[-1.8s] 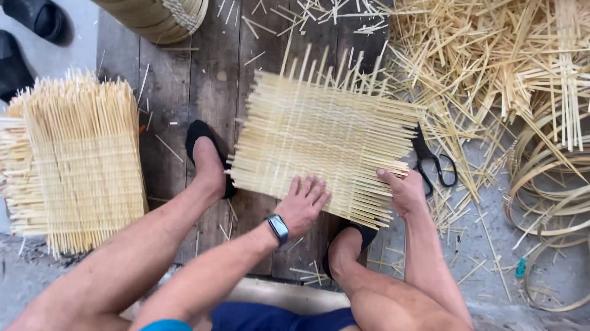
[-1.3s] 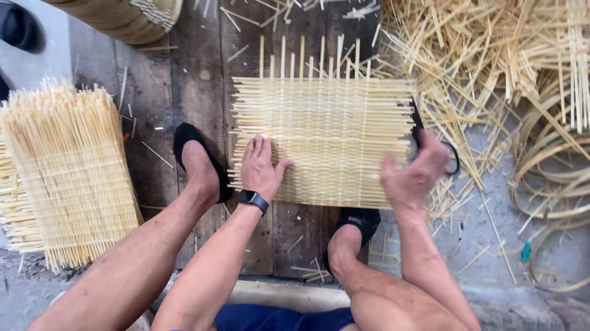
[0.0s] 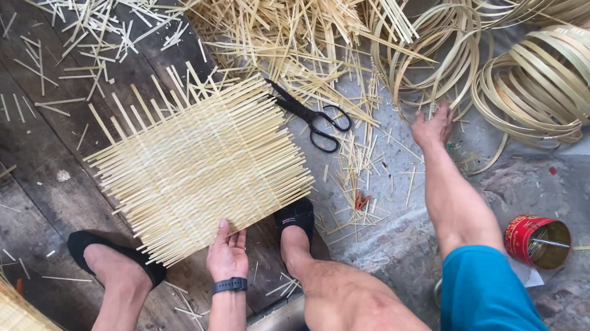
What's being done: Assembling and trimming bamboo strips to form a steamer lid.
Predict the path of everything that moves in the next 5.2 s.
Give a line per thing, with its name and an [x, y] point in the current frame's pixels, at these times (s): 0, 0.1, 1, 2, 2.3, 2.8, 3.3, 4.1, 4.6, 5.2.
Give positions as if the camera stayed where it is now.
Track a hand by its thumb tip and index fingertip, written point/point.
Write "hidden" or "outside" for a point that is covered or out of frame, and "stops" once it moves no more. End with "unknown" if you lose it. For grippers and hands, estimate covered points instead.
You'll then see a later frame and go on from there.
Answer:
woven bamboo mat: [201, 165] [199, 167] [165, 252] [165, 252] [165, 252] [165, 252] [165, 252] [165, 252] [165, 252] [116, 197]
bamboo hoop: [433, 57] [435, 59] [283, 291] [213, 205] [209, 201] [172, 164] [204, 184] [215, 175] [217, 177] [204, 171]
left hand: [223, 224]/[219, 222] [221, 226]/[222, 224] [131, 291]/[175, 279] [72, 216]/[106, 220] [73, 211]/[100, 231] [74, 222]/[93, 204] [157, 215]/[147, 208] [169, 202]/[163, 196] [165, 199]/[164, 200] [162, 142]/[150, 130]
right hand: [421, 113]/[443, 104] [421, 115]/[430, 111] [187, 288]/[169, 275] [264, 129]/[252, 162] [263, 142]/[245, 122] [256, 144]/[250, 121] [249, 162]/[251, 155] [257, 148]/[259, 141] [261, 151]/[265, 145] [210, 225]/[191, 179]

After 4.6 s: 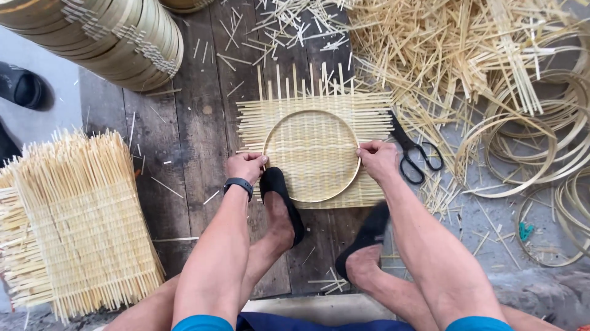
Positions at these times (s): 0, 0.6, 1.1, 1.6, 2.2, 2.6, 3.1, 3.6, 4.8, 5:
woven bamboo mat: [313, 150] [317, 133] [321, 130] [316, 138] [315, 146] [317, 142] [312, 153] [332, 101] [319, 129] [315, 149]
bamboo hoop: [312, 156] [317, 142] [318, 139] [317, 142] [315, 146] [317, 143] [313, 153] [333, 100] [321, 144] [317, 155]
round wooden mold with handle: hidden hidden hidden hidden hidden hidden hidden hidden [321, 142] [317, 155]
large shears with gray-green handles: hidden hidden hidden hidden hidden hidden hidden hidden [501, 279] [423, 172]
left hand: [265, 156]/[263, 157] [298, 109]/[293, 97] [307, 100]/[307, 96] [307, 92]/[300, 103] [304, 98]/[299, 111] [286, 90]/[282, 88] [274, 109]/[276, 125] [332, 101]/[296, 83] [327, 168]/[326, 123] [324, 169]/[326, 135]
right hand: [359, 149]/[362, 147] [304, 185]/[307, 143] [301, 178]/[297, 152] [322, 97]/[320, 98] [336, 98]/[338, 120] [296, 94]/[302, 98] [290, 107]/[302, 110] [550, 175]/[542, 176] [468, 290]/[489, 287] [420, 196]/[434, 189]

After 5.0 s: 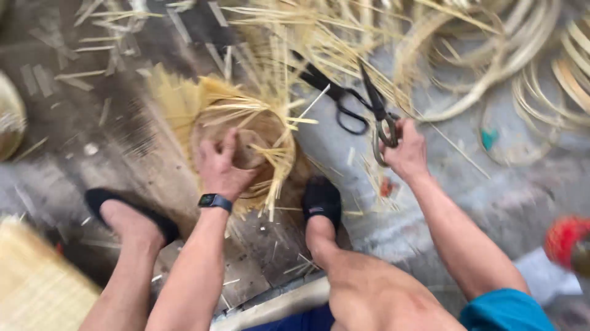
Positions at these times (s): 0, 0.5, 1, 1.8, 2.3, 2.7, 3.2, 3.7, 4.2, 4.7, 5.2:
woven bamboo mat: [238, 143] [250, 135] [254, 144] [249, 141] [252, 143] [246, 142] [250, 141] [250, 146] stops
bamboo hoop: [242, 149] [252, 138] [257, 148] stops
round wooden mold with handle: [242, 150] [252, 140] [256, 149] stops
large shears with gray-green handles: [380, 112] [379, 132] [460, 181] [331, 127] [324, 114] [324, 110] [313, 102] [302, 103] [301, 108] [312, 113] [314, 105]
left hand: [259, 159]/[239, 125] [233, 136]/[188, 117] [224, 136]/[203, 134] [282, 162]/[244, 126] [272, 168]/[247, 126] [286, 161]/[243, 125] [285, 161]/[257, 132] [279, 179]/[267, 142] [275, 142]/[209, 142] [275, 141]/[207, 142] [279, 156]/[217, 133]
right hand: [382, 142]/[397, 128] [389, 156]/[402, 146] [433, 187]/[451, 197] [341, 138]/[359, 137] [338, 122]/[352, 114] [334, 118]/[345, 105] [320, 108]/[339, 91] [320, 100]/[321, 88] [308, 121]/[328, 88] [335, 120]/[344, 118] [337, 93]/[348, 96]

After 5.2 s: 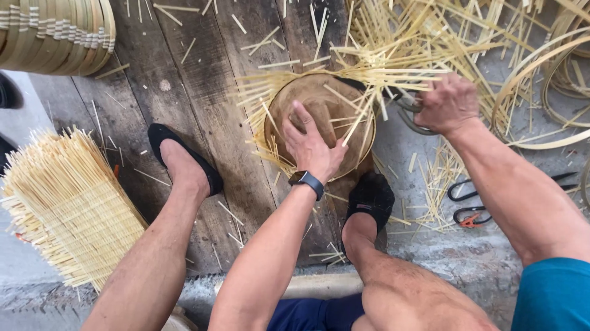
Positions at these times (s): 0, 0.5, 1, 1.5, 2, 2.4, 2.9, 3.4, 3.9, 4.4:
woven bamboo mat: [316, 124] [317, 129] [318, 131] [321, 134] [319, 131] [319, 130] [314, 130] [320, 132] stops
large shears with gray-green handles: [392, 97] [390, 95] [376, 97] [371, 94] [380, 97] [381, 93] [378, 94] [380, 99] [376, 92] [378, 89]
left hand: [344, 141]/[291, 101] [336, 155]/[307, 99] [323, 161]/[326, 104] [316, 161]/[339, 111] [352, 149]/[328, 109] [343, 161]/[343, 117] [344, 128]/[275, 122] [346, 143]/[285, 111] [343, 153]/[299, 104] [334, 165]/[321, 105]
right hand: [423, 90]/[434, 97] [408, 97]/[428, 97] [395, 90]/[412, 96] [397, 92]/[400, 78] [387, 95]/[405, 86] [406, 100]/[408, 80] [379, 102]/[409, 87] [384, 103]/[412, 83] [399, 98]/[413, 79] [405, 86]/[411, 85]

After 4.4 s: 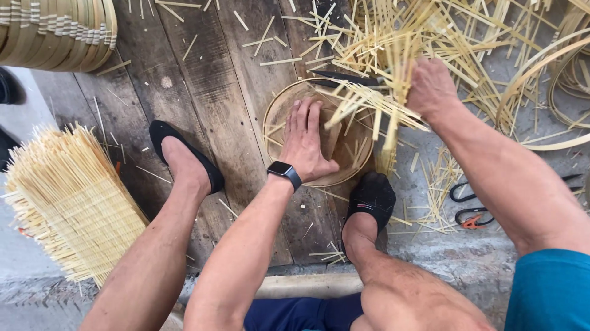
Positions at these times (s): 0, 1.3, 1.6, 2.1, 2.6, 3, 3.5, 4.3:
woven bamboo mat: [318, 131] [325, 127] [329, 128] [322, 135] [319, 132] [323, 129] [320, 125] [292, 123]
bamboo hoop: [318, 131] [325, 127] [329, 128] [322, 135] [319, 132] [323, 129] [320, 125] [298, 124]
round wooden mold with handle: [318, 132] [325, 128] [329, 129] [322, 136] [319, 133] [324, 130] [321, 125] [306, 124]
large shears with gray-green handles: [378, 83] [457, 67] [437, 92] stops
left hand: [332, 161]/[319, 100] [310, 86]/[295, 68] [352, 78]/[343, 74] [329, 77]/[320, 76] [279, 104]/[271, 102] [275, 147]/[272, 146] [306, 174]/[304, 164] [268, 149]/[262, 122]
right hand: [406, 79]/[412, 78] [453, 87]/[466, 88] [373, 131]/[381, 120] [370, 134]/[376, 134] [369, 139]/[375, 135] [372, 146]/[377, 145] [365, 155]/[367, 153] [329, 146]/[368, 98]

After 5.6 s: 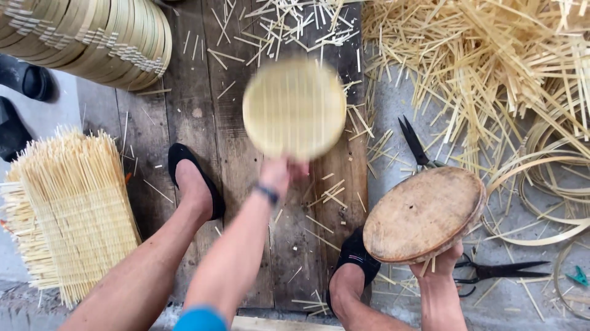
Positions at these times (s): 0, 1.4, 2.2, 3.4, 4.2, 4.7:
woven bamboo mat: [78, 216] [100, 201] [307, 168] [315, 160] [313, 145] [318, 142]
bamboo hoop: [539, 196] [539, 196] [539, 196] [539, 196] [539, 196] outside
round wooden mold with handle: [425, 214] [320, 170] hidden hidden hidden hidden
left hand: [287, 148]/[293, 144] [140, 206]/[139, 209] [310, 236]/[326, 216] [297, 189]/[278, 181] [316, 207]/[314, 205] [324, 216]/[321, 214]
right hand: [459, 226]/[434, 199] [359, 208]/[358, 208] [370, 186]/[371, 178] [343, 181]/[370, 160] [385, 164]/[404, 141] [523, 219]/[530, 214]

